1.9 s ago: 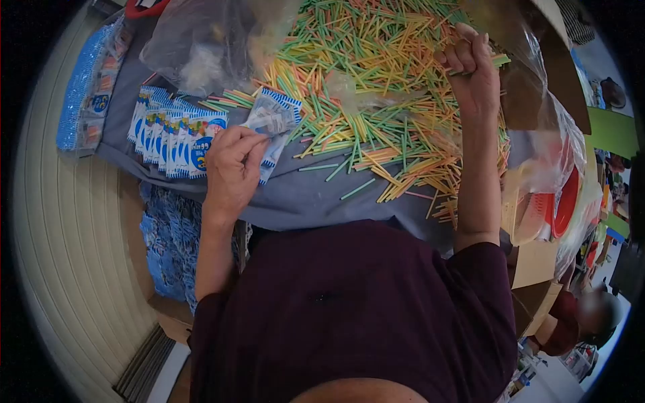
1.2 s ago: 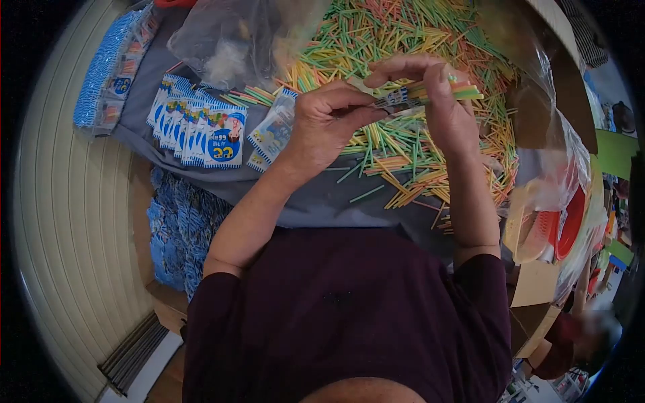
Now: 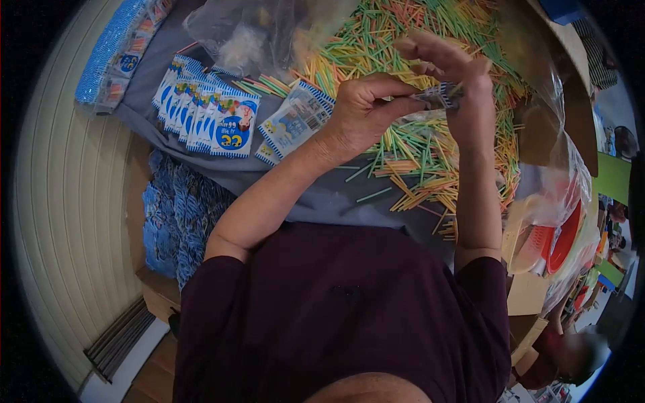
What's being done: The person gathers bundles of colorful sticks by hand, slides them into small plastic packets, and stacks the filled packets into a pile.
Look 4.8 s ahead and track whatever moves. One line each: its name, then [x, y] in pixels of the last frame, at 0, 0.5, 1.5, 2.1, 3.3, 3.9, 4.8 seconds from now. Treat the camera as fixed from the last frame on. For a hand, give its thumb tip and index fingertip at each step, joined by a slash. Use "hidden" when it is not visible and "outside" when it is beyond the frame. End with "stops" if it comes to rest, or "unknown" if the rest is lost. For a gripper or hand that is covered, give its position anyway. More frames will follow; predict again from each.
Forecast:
blue and white plastic packet: [432, 96] [416, 104] [340, 122] [239, 130] stops
bundle of colorful sticks: [456, 91] [431, 100] hidden hidden hidden hidden hidden
blue and white plastic packet: [295, 119] [295, 119] [295, 119] [295, 119] [304, 118] [307, 117] [380, 109]
bundle of colorful sticks: hidden hidden hidden hidden [499, 91] [484, 102] [518, 109]
left hand: [413, 110]/[417, 97] [392, 114]/[394, 102] [323, 140]/[326, 126] [234, 120]/[223, 110] [290, 134]/[295, 129] [291, 140]/[292, 135] [366, 120]/[357, 113]
right hand: [458, 62]/[410, 33] [469, 93]/[426, 12] [346, 185]/[328, 53] [475, 99]/[486, 93] [483, 81]/[490, 74] [468, 94]/[468, 85] [505, 85]/[488, 85]

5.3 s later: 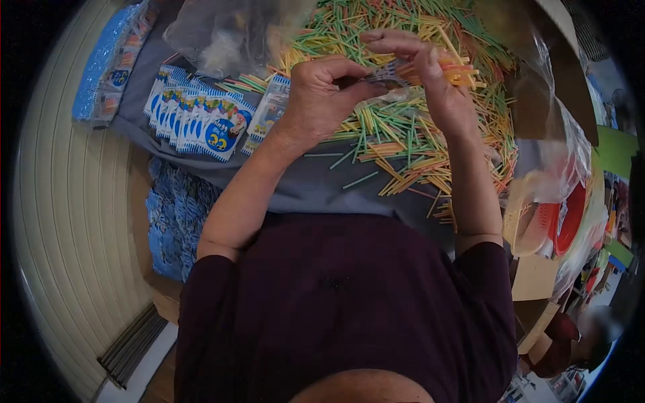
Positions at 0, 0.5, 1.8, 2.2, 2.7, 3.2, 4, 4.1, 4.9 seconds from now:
blue and white plastic packet: [383, 77] [385, 66] [192, 133] [187, 148] [185, 144] [183, 139] hidden hidden hidden
bundle of colorful sticks: [443, 73] [444, 56] hidden hidden hidden hidden hidden hidden hidden
stack of filled blue packets: [195, 116] [195, 116] [195, 116] [197, 109] [198, 114] [190, 115] [196, 118] [194, 121] [168, 120]
left hand: [373, 89]/[369, 81] [388, 75]/[391, 63] [222, 131]/[207, 119] [159, 75]/[156, 81] [164, 91]/[162, 96] [163, 92]/[163, 101] [176, 126]/[173, 96] [175, 130]/[165, 99] [149, 148]/[126, 134]
right hand: [420, 51]/[372, 46] [468, 10]/outside [227, 156]/[223, 142] [219, 150]/[219, 132] [217, 145]/[218, 131] [214, 143]/[216, 127] [218, 137]/[213, 87] [218, 141]/[214, 79] [167, 151]/[155, 112]

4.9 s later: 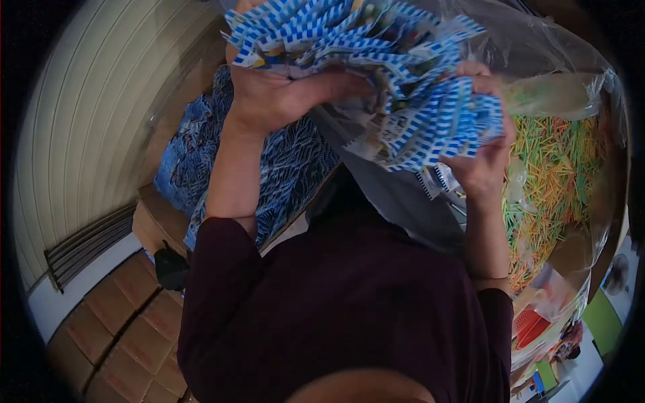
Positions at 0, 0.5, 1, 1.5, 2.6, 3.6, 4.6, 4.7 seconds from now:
stack of filled blue packets: [388, 76] [389, 87] [383, 89] [389, 72] [391, 83] stops
left hand: [330, 80]/[322, 34] [342, 103]/[363, 45] [374, 158]/[326, 29] [373, 128]/[340, 12] [371, 54]/[386, 34] [382, 68]/[399, 36] [373, 57]/[392, 36] [369, 55]/[390, 35]
right hand: [424, 146]/[451, 88] [401, 133]/[433, 45] [391, 137]/[394, 78] [390, 136]/[408, 59] [412, 132]/[405, 43] [408, 130]/[394, 52] [404, 132]/[391, 61] [403, 132]/[390, 60]

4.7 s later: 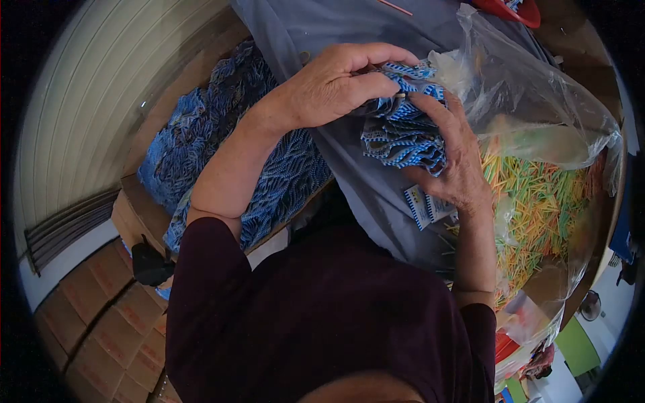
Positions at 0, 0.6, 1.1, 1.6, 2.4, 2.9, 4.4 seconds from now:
stack of filled blue packets: [404, 121] [404, 119] [418, 132] [382, 148] [477, 272] [424, 192] [137, 241]
left hand: [390, 86]/[413, 67] [394, 158]/[368, 41] [384, 156]/[395, 92] [359, 184]/[410, 58] [382, 148]/[413, 79] [363, 96]/[380, 49] [209, 162]/[193, 130]
right hand: [406, 165]/[410, 96] [397, 167]/[475, 79] [390, 172]/[450, 85] [387, 161]/[416, 79] [388, 144]/[403, 107] [381, 144]/[393, 113] [386, 143]/[387, 105]

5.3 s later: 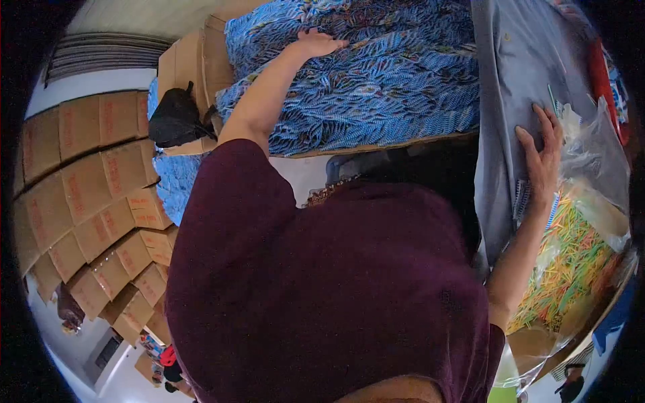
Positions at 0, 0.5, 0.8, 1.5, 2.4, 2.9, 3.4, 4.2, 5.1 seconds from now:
blue and white plastic packet: [536, 205] [536, 205] [536, 205] [536, 205] [546, 211] [545, 217] [548, 223] [544, 212] [562, 289]
left hand: [346, 47]/[334, 43] [331, 19]/[314, 17] [330, 35]/[318, 37] [543, 150]/[558, 126] [534, 219]/[543, 220] [535, 221]/[542, 226] [541, 225]/[548, 230] [538, 215]/[541, 217] [555, 286]/[559, 282]
right hand: [521, 129]/[536, 107] [554, 140]/[552, 122] [558, 186]/[561, 167] [537, 294]/[547, 285] [556, 298]/[565, 295] [552, 298]/[571, 282] [553, 288]/[568, 277] [572, 304]/[570, 290] [580, 312]/[581, 282]

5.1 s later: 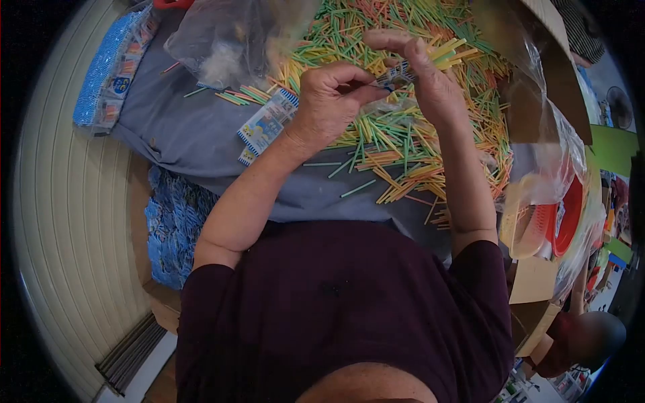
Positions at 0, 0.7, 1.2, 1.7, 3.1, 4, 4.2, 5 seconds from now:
blue and white plastic packet: [393, 78] [326, 102] [215, 122] [202, 136] stops
blue and white plastic packet: [268, 122] [268, 122] [268, 122] [287, 113] [286, 113] [340, 87] [371, 84] [371, 84]
bundle of colorful sticks: hidden hidden hidden hidden [465, 50] [466, 48] [447, 45] hidden
left hand: [382, 95]/[377, 86] [325, 122]/[324, 93] [239, 124]/[221, 103] [290, 135]/[285, 135] [269, 127]/[267, 121] [318, 105]/[312, 98] [351, 102]/[346, 94] [343, 103]/[342, 88]
right hand: [414, 40]/[370, 42] [423, 19]/[395, 21] [408, 59]/[380, 46] [432, 68]/[435, 54] [449, 32]/[434, 31] [482, 22]/[460, 22] [440, 19]/[382, 26] [439, 67]/[448, 37]

